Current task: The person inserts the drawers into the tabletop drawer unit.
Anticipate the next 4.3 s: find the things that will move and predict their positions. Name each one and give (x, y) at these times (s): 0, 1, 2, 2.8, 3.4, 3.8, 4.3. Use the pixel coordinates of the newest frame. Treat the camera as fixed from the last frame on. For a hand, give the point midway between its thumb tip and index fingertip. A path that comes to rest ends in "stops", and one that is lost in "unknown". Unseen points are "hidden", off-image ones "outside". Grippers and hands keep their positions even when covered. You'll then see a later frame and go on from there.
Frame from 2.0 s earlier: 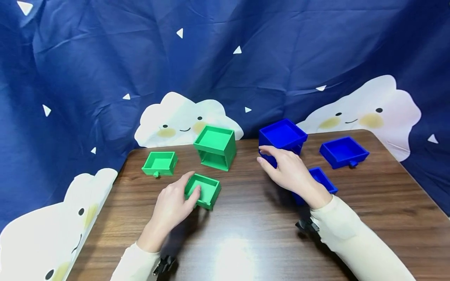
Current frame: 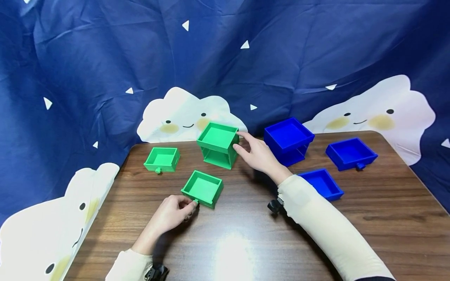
green plastic drawer: (202, 188) (203, 187) (204, 183) (207, 174) (209, 171) (211, 169) (212, 168)
left hand: (200, 206) (202, 207) (205, 198) (209, 188) (212, 184) (213, 183) (215, 181)

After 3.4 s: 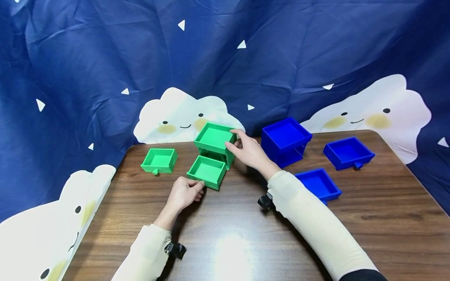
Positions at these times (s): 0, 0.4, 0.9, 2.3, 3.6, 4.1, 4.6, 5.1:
green plastic drawer: (207, 172) (208, 170) (209, 169) (212, 163) (216, 158) stops
left hand: (209, 185) (211, 184) (212, 182) (216, 176) (220, 166) (214, 168) (198, 169) (181, 171)

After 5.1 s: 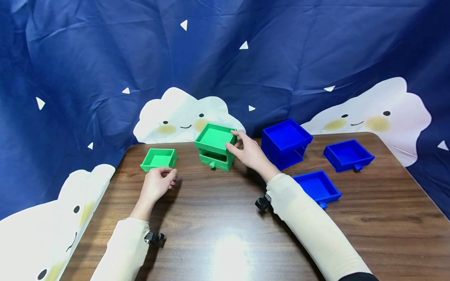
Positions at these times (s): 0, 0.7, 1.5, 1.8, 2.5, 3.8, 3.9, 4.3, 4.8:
green plastic drawer: (159, 159) (159, 159) (159, 160) (159, 160) (160, 160) (172, 165) (173, 165) (179, 165) (186, 165)
left hand: (181, 171) (163, 174) (160, 175) (162, 174) (163, 174) (173, 177) (174, 177) (179, 177) (187, 178)

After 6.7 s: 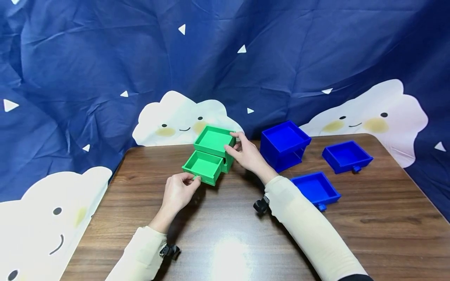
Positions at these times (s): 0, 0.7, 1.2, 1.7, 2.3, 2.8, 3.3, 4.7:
green plastic drawer: (204, 167) (204, 166) (205, 165) (206, 166) (207, 163) (208, 160) (209, 159) (211, 155)
left hand: (204, 179) (204, 178) (206, 176) (207, 175) (209, 173) (211, 170) (213, 167) (216, 163)

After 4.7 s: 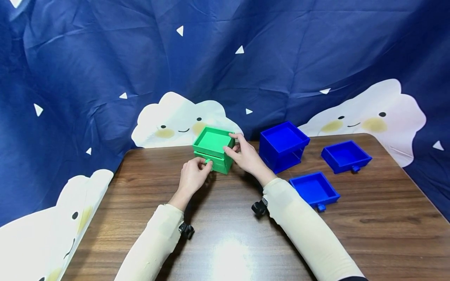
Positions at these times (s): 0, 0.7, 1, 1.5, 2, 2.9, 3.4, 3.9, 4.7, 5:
left hand: (215, 164) (215, 163) (216, 165) (218, 170) (229, 172) (244, 168) (250, 164) (258, 159) (268, 151) (269, 149)
right hand: (232, 141) (232, 141) (232, 141) (234, 141) (242, 148) (257, 151) (267, 151) (278, 152) (296, 158) (302, 163)

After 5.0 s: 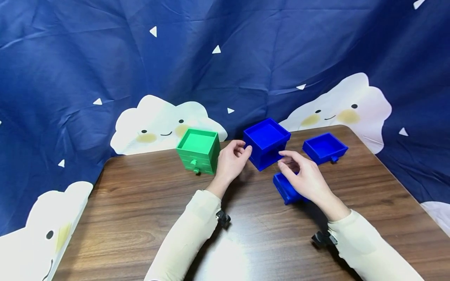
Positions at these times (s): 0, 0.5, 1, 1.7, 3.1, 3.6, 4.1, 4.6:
blue plastic drawer: (292, 187) (292, 187) (292, 187) (292, 187) (299, 183) (299, 182) (298, 182) (295, 178)
left hand: (253, 146) (254, 140) (257, 137) (261, 138) stops
right hand: (284, 158) (295, 166) (308, 171) (318, 192) (311, 201) (311, 197) (312, 195) (309, 191)

